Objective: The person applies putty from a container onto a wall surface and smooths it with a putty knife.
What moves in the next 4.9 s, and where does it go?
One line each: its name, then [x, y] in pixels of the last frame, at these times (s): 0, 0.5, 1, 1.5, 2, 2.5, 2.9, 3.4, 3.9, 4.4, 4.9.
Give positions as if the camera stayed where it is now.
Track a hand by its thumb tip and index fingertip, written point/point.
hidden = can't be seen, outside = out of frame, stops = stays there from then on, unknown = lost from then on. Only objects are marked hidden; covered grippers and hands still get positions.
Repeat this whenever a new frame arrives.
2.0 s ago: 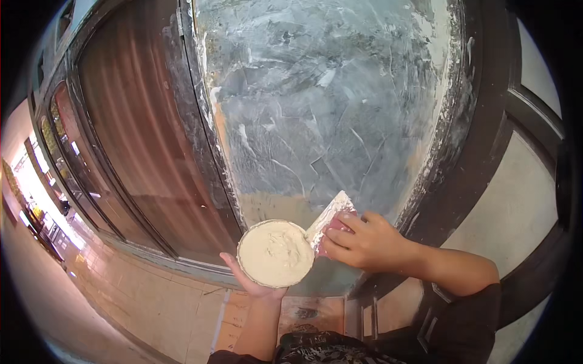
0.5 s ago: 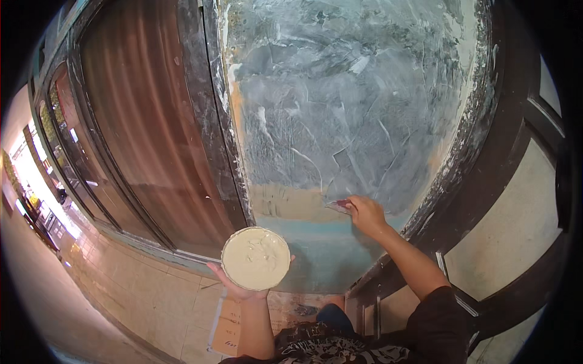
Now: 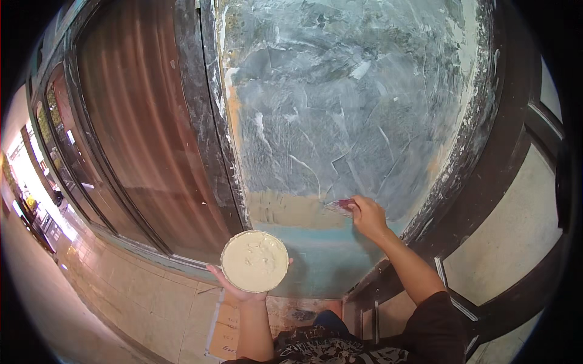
round container of cream putty: [254, 261] [257, 263] [257, 264] [259, 269] [269, 266] [275, 268] [279, 267] [285, 265] [283, 262] [277, 261] [278, 262]
red putty knife: [340, 207] [340, 212] [336, 216] [338, 219] [325, 232] [318, 250] [318, 247] [314, 243] [355, 212] [346, 211] [344, 212]
left hand: [205, 268]/[239, 235] [209, 267]/[242, 238] [211, 269]/[244, 238] [211, 274]/[243, 244] [219, 268]/[259, 240] [226, 267]/[261, 244] unknown
right hand: [352, 207]/[351, 201] [350, 211]/[349, 206] [346, 214]/[345, 209] [346, 216]/[347, 212] [346, 245]/[333, 240] [336, 269]/[322, 264] [333, 268]/[319, 262] [332, 264]/[317, 257] [368, 209]/[366, 207] [357, 211]/[358, 209] [353, 212]/[356, 210]

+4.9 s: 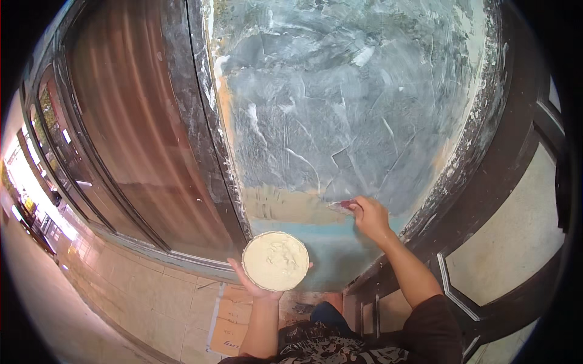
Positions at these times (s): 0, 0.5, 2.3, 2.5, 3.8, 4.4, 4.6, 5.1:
round container of cream putty: [275, 261] [266, 268] [272, 273] [274, 274] [272, 270] [276, 271] [279, 274] [281, 275]
red putty knife: [343, 207] [345, 202] [348, 203] [349, 212] [346, 195] [318, 245] [318, 246] [312, 248]
left hand: [228, 261]/[266, 235] [219, 269]/[257, 241] [225, 273]/[261, 247] [226, 273]/[262, 247] [223, 272]/[259, 245] [224, 270]/[260, 245] [227, 270]/[268, 246] [229, 272]/[270, 248]
right hand: [353, 207]/[356, 205] [355, 202]/[357, 202] [360, 205]/[361, 203] [362, 209]/[362, 208] [356, 195]/[357, 193] [331, 267]/[323, 262] [329, 269]/[322, 263] [324, 270]/[314, 263]

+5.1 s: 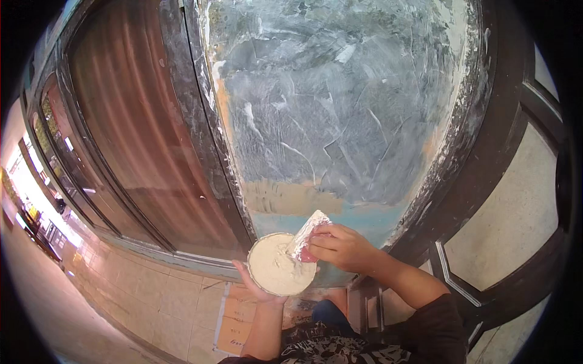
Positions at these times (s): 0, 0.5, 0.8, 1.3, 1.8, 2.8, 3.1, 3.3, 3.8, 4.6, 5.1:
round container of cream putty: [281, 264] [289, 260] [291, 256] [287, 253] [285, 257] [280, 258] [280, 258] [281, 257] [279, 255] [278, 256] [275, 260]
red putty knife: [309, 236] [318, 230] [352, 193] [350, 198] [351, 200] [352, 196] [352, 196] [348, 204] [350, 197] [350, 202] [353, 194]
left hand: [232, 262]/[270, 238] [241, 256]/[283, 234] [242, 252]/[282, 230] [241, 250]/[278, 228] [240, 254]/[276, 232] [235, 257]/[271, 234] [236, 256]/[270, 233] [237, 255]/[272, 232] [236, 253]/[272, 230] [234, 256]/[268, 232] [231, 260]/[264, 235]
right hand: [321, 256]/[312, 250] [334, 244]/[325, 237] [366, 201]/[361, 195] [362, 199]/[362, 195] [362, 201]/[361, 199] [362, 197]/[362, 194] [362, 196]/[364, 193] [359, 201]/[363, 199] [358, 196]/[361, 194] [360, 201]/[362, 199] [364, 191]/[366, 190]

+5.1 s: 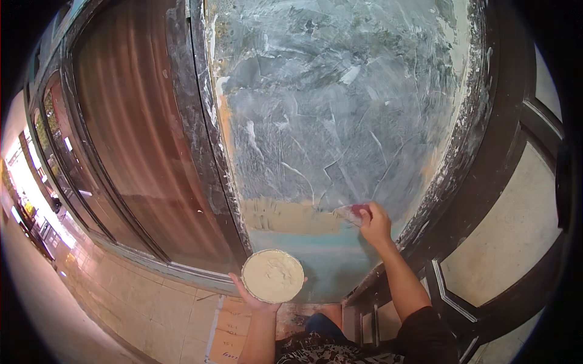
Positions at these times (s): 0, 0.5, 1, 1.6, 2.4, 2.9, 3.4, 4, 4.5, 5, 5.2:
round container of cream putty: [272, 277] [280, 279] [283, 279] [290, 269] [304, 276] [280, 284] [250, 287] [267, 280] [270, 271] [272, 271] [275, 273]
red putty knife: [352, 214] [334, 256] [348, 239] [332, 251] [348, 262] [359, 229] [354, 227] [351, 225] [353, 220] [353, 215] [351, 229]
left hand: [228, 275]/[262, 252] [233, 276]/[270, 254] [233, 276]/[278, 250] [238, 265]/[279, 242] [254, 273]/[292, 251] [229, 284]/[268, 258] [201, 284]/[240, 261] [220, 279]/[255, 255] [222, 271]/[259, 248] [228, 269]/[264, 247] [229, 271]/[263, 249]
right hand: [363, 211]/[365, 209] [336, 239]/[333, 236] [355, 235]/[352, 228] [346, 274]/[332, 268] [365, 271]/[352, 267] [368, 227]/[368, 222] [363, 225]/[363, 220] [362, 225]/[361, 220] [363, 220]/[362, 215] [364, 214]/[365, 209] [360, 224]/[360, 220]

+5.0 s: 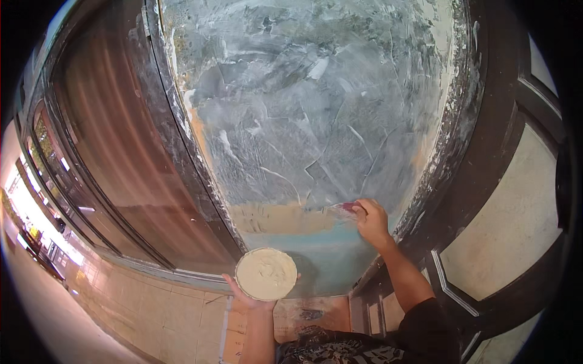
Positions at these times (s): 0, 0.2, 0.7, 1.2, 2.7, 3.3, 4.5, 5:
round container of cream putty: [266, 274] [269, 275] [270, 276] [272, 277] [273, 278] [267, 278] [272, 275] [291, 275]
red putty knife: [345, 210] [345, 224] [342, 226] [341, 226] [349, 200] [343, 209] [328, 223] [342, 236]
left hand: [223, 275]/[256, 251] [224, 277]/[256, 252] [225, 280]/[258, 254] [228, 280]/[258, 255] [229, 280]/[259, 255] [223, 282]/[252, 256] [227, 278]/[262, 251] [241, 275]/[286, 248]
right hand: [357, 208]/[357, 204] [353, 219]/[353, 215] [352, 221]/[351, 217] [349, 223]/[348, 218] [358, 199]/[358, 194] [351, 206]/[351, 201] [338, 214]/[337, 208] [335, 226]/[333, 227]

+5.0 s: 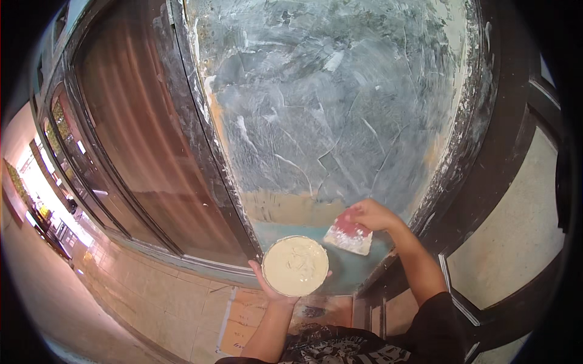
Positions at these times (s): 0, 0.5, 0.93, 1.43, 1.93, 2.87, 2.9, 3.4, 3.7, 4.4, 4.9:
round container of cream putty: [295, 266] [285, 255] [287, 250] [289, 251] [285, 249] [246, 228] [245, 227] [223, 233] [208, 241] [196, 244] [199, 242]
red putty knife: [349, 231] [338, 214] [326, 215] [324, 220] [310, 221] [246, 194] [245, 192] [257, 173] [259, 181] [264, 177] [259, 187]
left hand: [245, 261]/[292, 238] [229, 251]/[283, 223] [229, 244]/[276, 219] [231, 246]/[279, 220] [230, 242]/[276, 217] [200, 221]/[240, 199] [199, 219]/[239, 198] [188, 234]/[215, 213] [175, 242]/[197, 222] [167, 241]/[190, 223] [170, 239]/[192, 223]
right hand: [343, 221]/[341, 222] [355, 243]/[342, 234] [340, 250]/[333, 237] [335, 254]/[329, 240] [325, 246]/[318, 236] [267, 208]/[253, 201] [267, 205]/[253, 197] [262, 165]/[262, 161] [263, 175]/[264, 171] [268, 172]/[269, 168] [269, 180]/[268, 176]

